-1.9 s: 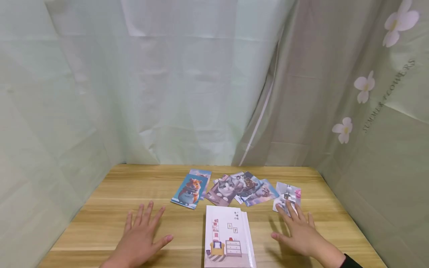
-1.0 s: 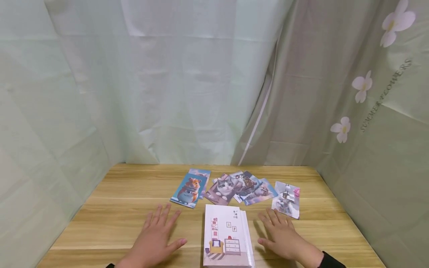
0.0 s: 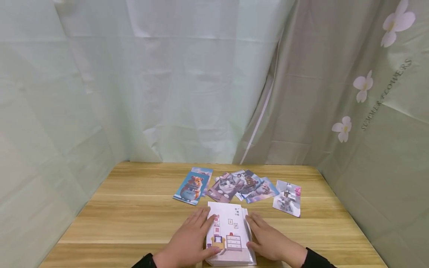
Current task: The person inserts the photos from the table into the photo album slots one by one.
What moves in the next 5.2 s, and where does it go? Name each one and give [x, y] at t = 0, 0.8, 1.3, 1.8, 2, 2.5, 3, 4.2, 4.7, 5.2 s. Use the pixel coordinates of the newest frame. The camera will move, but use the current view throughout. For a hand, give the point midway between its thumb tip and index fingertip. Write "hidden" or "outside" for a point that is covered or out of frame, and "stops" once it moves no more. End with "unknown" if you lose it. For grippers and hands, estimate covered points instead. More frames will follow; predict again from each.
white illustrated photo album: [229, 232] [229, 233] [229, 232] [228, 230] [228, 229] [228, 230] [224, 231] [210, 230] stops
left hand: [210, 232] [220, 247] [219, 245] [220, 240] [219, 239] [221, 232] [203, 224] [159, 231] [161, 244] [165, 248]

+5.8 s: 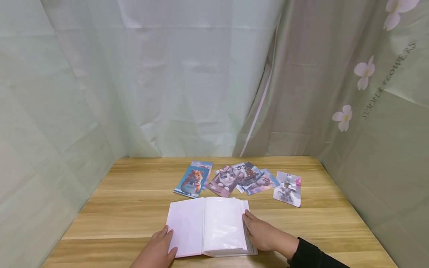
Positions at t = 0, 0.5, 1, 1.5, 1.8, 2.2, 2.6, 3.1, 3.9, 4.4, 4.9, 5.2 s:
left hand: [168, 243] [171, 243] [185, 238] [206, 240] [206, 241] [207, 241] [208, 242] stops

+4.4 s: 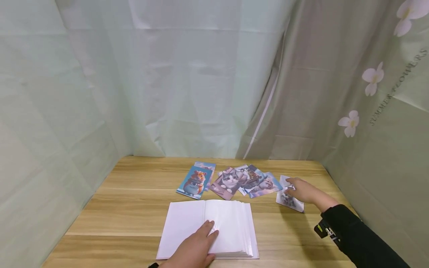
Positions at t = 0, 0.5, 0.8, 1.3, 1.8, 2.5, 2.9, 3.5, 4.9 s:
pale gray photo with pink accent: [290, 195] [290, 195] [290, 195] [291, 193] [290, 193] [291, 192] [294, 194] [298, 190] [261, 175]
right hand: [280, 187] [283, 182] [284, 181] [286, 184] [286, 185] [288, 185] [296, 183] [298, 176] [264, 163]

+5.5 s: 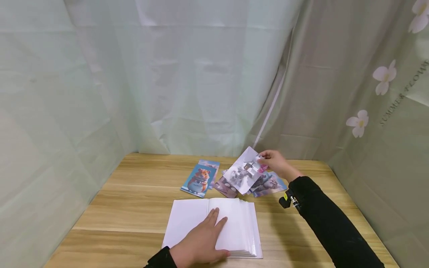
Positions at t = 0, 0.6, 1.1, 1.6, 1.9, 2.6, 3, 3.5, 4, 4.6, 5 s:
pale gray photo with pink accent: [245, 170] [235, 172] [234, 175] [235, 176] [236, 176] [234, 181] [234, 181] [230, 180] [229, 181] [227, 183] [226, 184]
right hand: [251, 161] [242, 164] [240, 167] [241, 168] [243, 169] [241, 172] [239, 170] [232, 166] [229, 166] [226, 166] [222, 167]

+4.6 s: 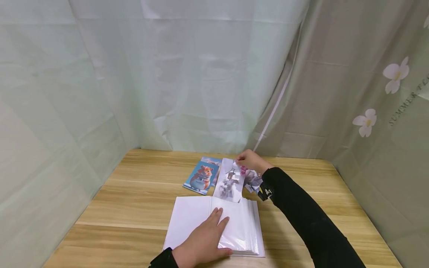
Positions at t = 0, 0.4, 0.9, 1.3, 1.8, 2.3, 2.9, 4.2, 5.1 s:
pale gray photo with pink accent: [230, 181] [229, 182] [228, 185] [227, 188] [227, 191] [228, 195] [227, 197] [227, 204] [227, 210]
right hand: [229, 164] [225, 165] [224, 168] [224, 171] [223, 174] [221, 178] [221, 180] [221, 186] [220, 191]

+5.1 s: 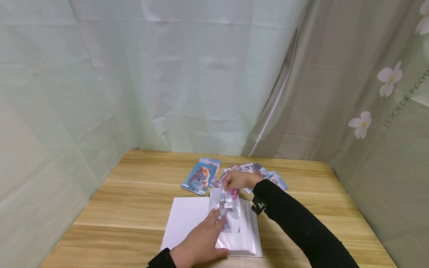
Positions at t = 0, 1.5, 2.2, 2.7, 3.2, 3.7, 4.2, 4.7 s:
pale gray photo with pink accent: [225, 210] [225, 215] [225, 214] [225, 214] [225, 214] [225, 218] [225, 220] [225, 222]
right hand: [218, 192] [217, 197] [216, 196] [215, 195] [212, 193] [212, 196] stops

